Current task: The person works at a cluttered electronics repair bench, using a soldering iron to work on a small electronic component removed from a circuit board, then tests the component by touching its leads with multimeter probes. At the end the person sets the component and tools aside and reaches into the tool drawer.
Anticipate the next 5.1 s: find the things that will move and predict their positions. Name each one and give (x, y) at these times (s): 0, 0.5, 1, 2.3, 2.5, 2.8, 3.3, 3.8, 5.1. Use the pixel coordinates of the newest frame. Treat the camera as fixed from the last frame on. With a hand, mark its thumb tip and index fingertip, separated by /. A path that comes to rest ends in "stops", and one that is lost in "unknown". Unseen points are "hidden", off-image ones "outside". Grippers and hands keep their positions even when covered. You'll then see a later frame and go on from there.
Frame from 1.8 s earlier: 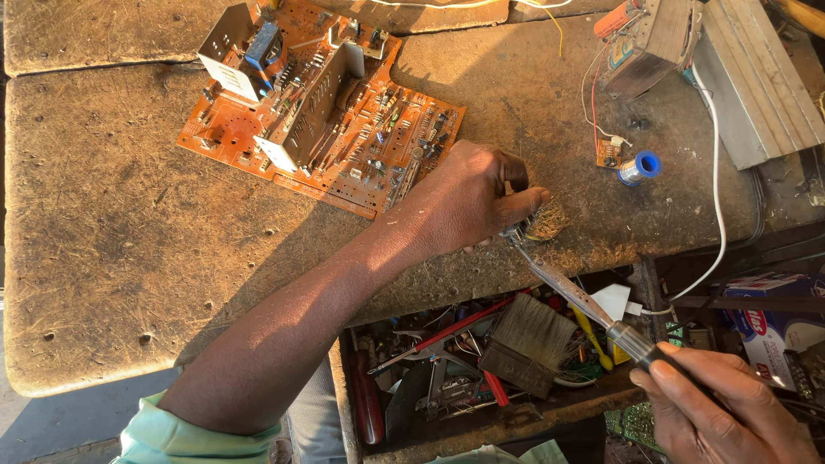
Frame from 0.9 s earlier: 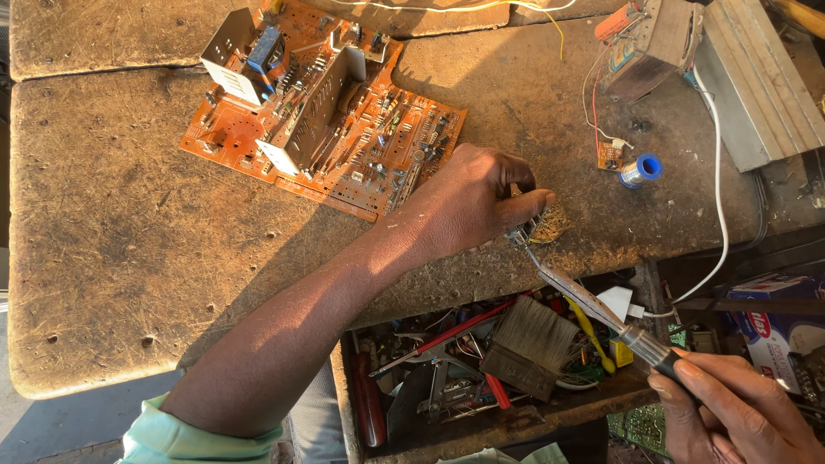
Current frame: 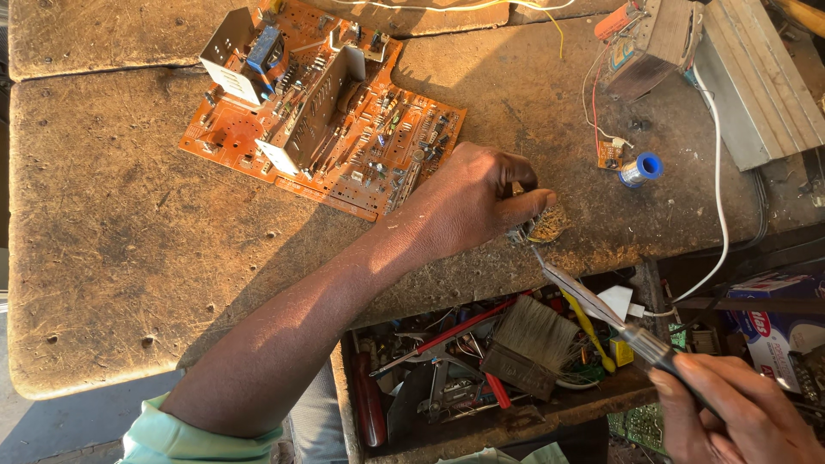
soldering iron with black handle: (637, 339) (639, 340) (641, 334) (658, 322) (658, 322) (690, 327) outside (813, 204) (782, 193)
small black AV jack block: (523, 231) (525, 230) (526, 234) (536, 235) (536, 234) (538, 222) (532, 218) (538, 218) (551, 211)
left hand: (552, 200)/(530, 203) (554, 206)/(538, 203) (556, 214)/(550, 205) (559, 219)/(563, 210) (559, 220)/(565, 210) (561, 208)/(563, 200) (544, 192)/(553, 195) (559, 185)/(542, 221) (558, 181)/(561, 201)
right hand: (662, 387)/(687, 363) (668, 386)/(686, 358) (667, 378)/(682, 341) (698, 345)/(712, 327) (695, 346)/(709, 326) (739, 355)/(735, 343) outside outside (566, 217)/(577, 183)

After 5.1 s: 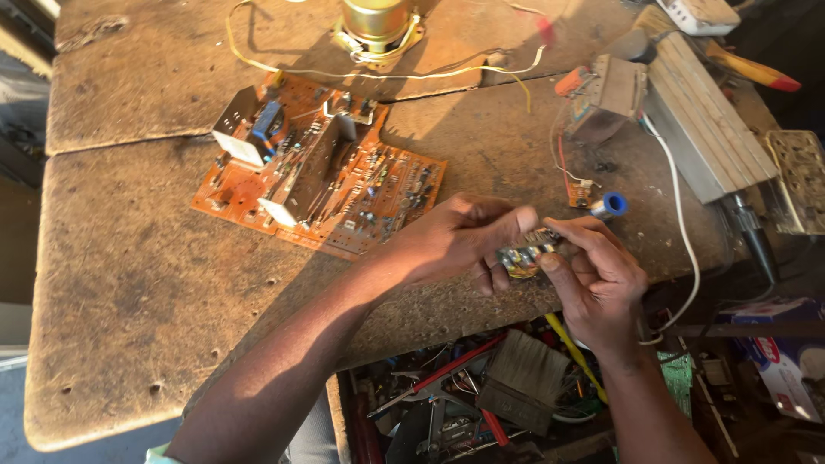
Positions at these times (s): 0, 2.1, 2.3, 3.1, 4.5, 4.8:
small black AV jack block: (528, 250) hidden hidden (407, 195) (499, 178) (508, 201)
analog multimeter in yellow case: hidden outside outside hidden (564, 229) (564, 231)
test probe with red lead: hidden outside outside hidden (584, 283) (599, 284)
right hand: (544, 255)/(550, 224) outside outside unknown

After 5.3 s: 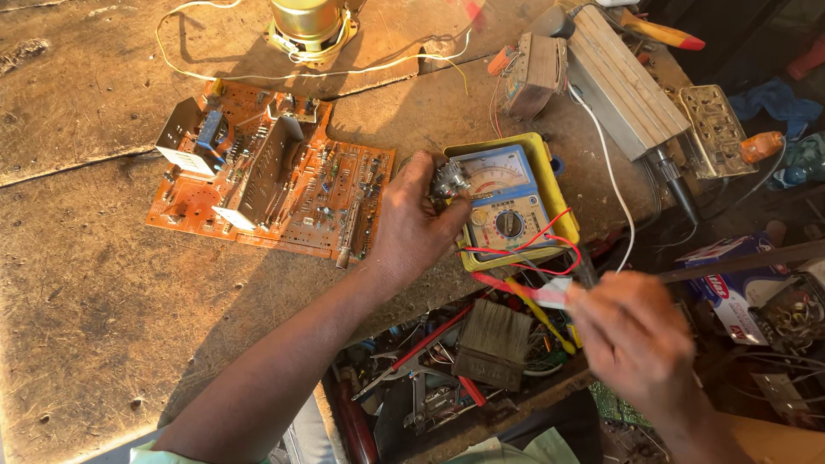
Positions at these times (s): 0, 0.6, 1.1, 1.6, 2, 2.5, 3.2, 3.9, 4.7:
small black AV jack block: (450, 179) (452, 184) (449, 180) (449, 179) (448, 183) (431, 186) (424, 183) (424, 185) (451, 212)
analog multimeter in yellow case: (507, 201) (501, 205) (498, 202) (499, 194) (497, 200) (501, 212) (496, 218) (494, 198) (494, 198)
test probe with red lead: (541, 291) (527, 384) (525, 276) (562, 372) (673, 383) (594, 389) stops
thin black test lead: (574, 264) (514, 328) (527, 250) (527, 250) (527, 250) (527, 250) (527, 250) (611, 407) (471, 278)
left hand: (467, 195)/(447, 171) (464, 204)/(448, 173) (460, 200)/(447, 170) (457, 198)/(446, 166) (459, 203)/(445, 173) (451, 202)/(438, 172) (435, 204)/(422, 181) (445, 204)/(429, 177) (468, 233)/(481, 215)
right hand: (574, 301)/(581, 287) (523, 389)/(528, 357) (572, 233)/(549, 219) (583, 382)/(572, 365) (691, 381)/(681, 371) (621, 388)/(625, 363) (568, 429)/(591, 420) (611, 428)/(617, 429) (499, 322)/(481, 298)

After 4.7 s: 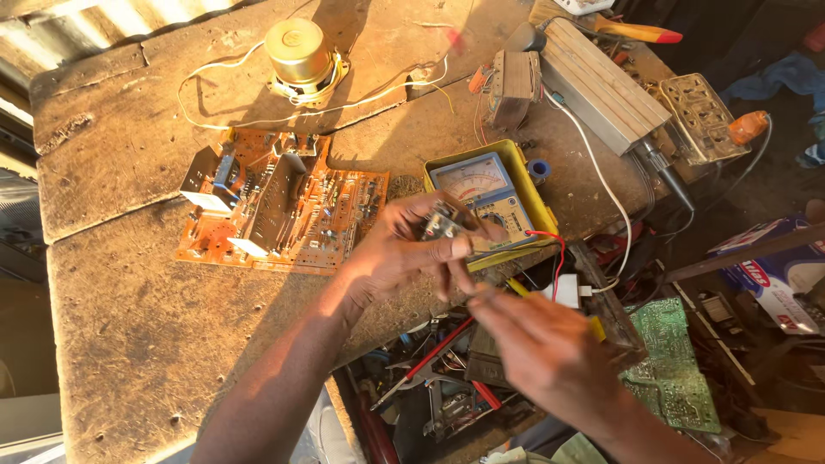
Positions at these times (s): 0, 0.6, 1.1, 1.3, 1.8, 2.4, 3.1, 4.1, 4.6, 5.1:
small black AV jack block: (445, 224) (409, 201) (415, 211) (428, 211) (443, 237) (428, 209) (428, 202) (433, 197) (437, 204) (438, 212)
test probe with red lead: (557, 277) (557, 277) (594, 403) (687, 367) (488, 238) (715, 330) (718, 325) (522, 245) (503, 257) (506, 246)
thin black test lead: (467, 284) (473, 323) (475, 329) (447, 303) (433, 300) (416, 284) (412, 282) (480, 233) (476, 243) (482, 261)
left hand: (462, 242)/(474, 224) (424, 221)/(430, 202) (433, 237)/(438, 210) (449, 236)/(450, 208) (462, 263)/(471, 241) (446, 239)/(452, 213) (449, 223)/(451, 201) (463, 218)/(461, 195) (466, 227)/(467, 203) (465, 239)/(466, 212)
right hand: (505, 325)/(484, 303) (657, 383)/(661, 373) (599, 415)/(593, 415) (697, 385)/(683, 371) (490, 237)/(490, 227) (731, 345)/(731, 340) (737, 235)/(727, 225) (499, 233)/(498, 216) (484, 244)/(485, 231) (487, 248)/(478, 236)

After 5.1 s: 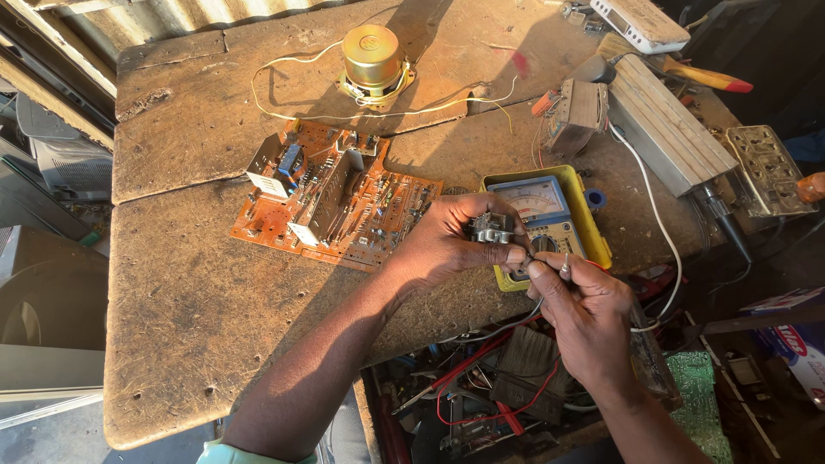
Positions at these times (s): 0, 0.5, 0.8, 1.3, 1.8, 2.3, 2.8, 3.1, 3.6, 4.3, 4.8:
small black AV jack block: (492, 228) (491, 217) (530, 229) (538, 233) (539, 230) (543, 231) (543, 229) (543, 232) (538, 236) (538, 242) (544, 252)
test probe with red lead: (566, 272) (582, 273) (612, 285) (599, 303) (581, 304) (567, 299) (559, 293) (555, 291) (564, 295) (556, 286) (544, 283)
thin black test lead: (532, 284) (539, 266) (573, 254) (561, 271) (541, 267) (535, 267) (530, 262) (529, 261) (524, 271) (527, 293) (528, 298)
left hand: (516, 259)/(520, 232) (518, 248)/(517, 217) (513, 244)/(535, 205) (515, 237)/(544, 217) (517, 237)/(549, 210) (525, 247)/(549, 212) (526, 251)/(551, 210) (529, 265)/(556, 209) (525, 266)/(549, 215) (509, 265)/(552, 220) (517, 275)/(557, 227)
right hand: (536, 272)/(527, 259) (546, 266)/(540, 256) (581, 263)/(582, 248) (564, 274)/(574, 268) (549, 279)/(560, 274) (540, 278)/(551, 273) (533, 271)/(543, 261) (535, 272)/(539, 257) (525, 277)/(545, 264) (543, 279)/(548, 250) (540, 290)/(547, 263)

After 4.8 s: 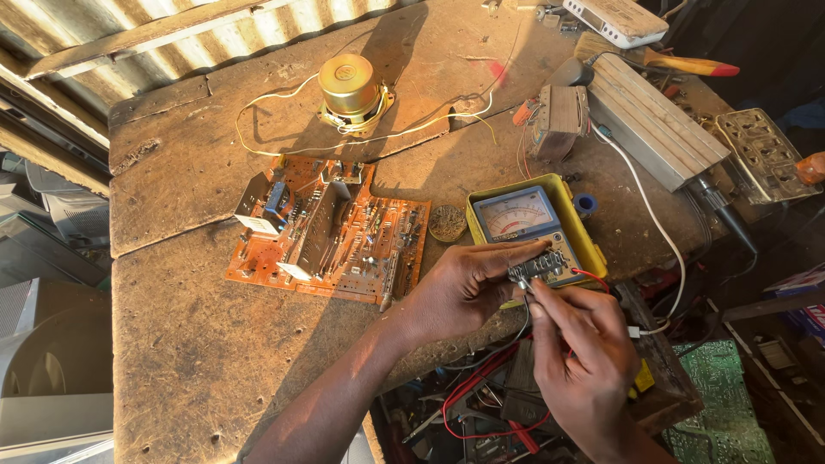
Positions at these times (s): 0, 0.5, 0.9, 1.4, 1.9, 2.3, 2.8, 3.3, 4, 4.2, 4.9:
small black AV jack block: (536, 267) (463, 234) (463, 253) (463, 266) (460, 265) (462, 266) (461, 267) (463, 270) (463, 271) (460, 263) (458, 259)
test probe with red lead: (538, 300) (558, 301) (481, 298) (466, 300) (463, 297) (463, 298) (462, 300) (465, 299) (464, 300) (488, 304) (481, 319)
thin black test lead: (525, 316) (465, 292) (458, 309) (454, 321) (451, 319) (452, 320) (452, 322) (451, 323) (451, 323) (451, 318) (451, 338)
left hand: (512, 292)/(545, 240) (444, 258)/(471, 211) (448, 275)/(467, 236) (444, 286)/(464, 254) (446, 289)/(467, 247) (445, 287)/(467, 247) (445, 289)/(469, 246) (445, 292)/(469, 251) (448, 289)/(469, 251) (449, 281)/(468, 247) (450, 291)/(468, 240)
right hand: (536, 307)/(538, 280) (550, 306)/(557, 278) (482, 311)/(484, 281) (466, 307)/(468, 279) (463, 308)/(466, 277) (463, 310)/(465, 280) (463, 311)/(464, 282) (465, 309)/(466, 279) (469, 310)/(469, 285) (480, 315)/(489, 296) (463, 314)/(473, 302)

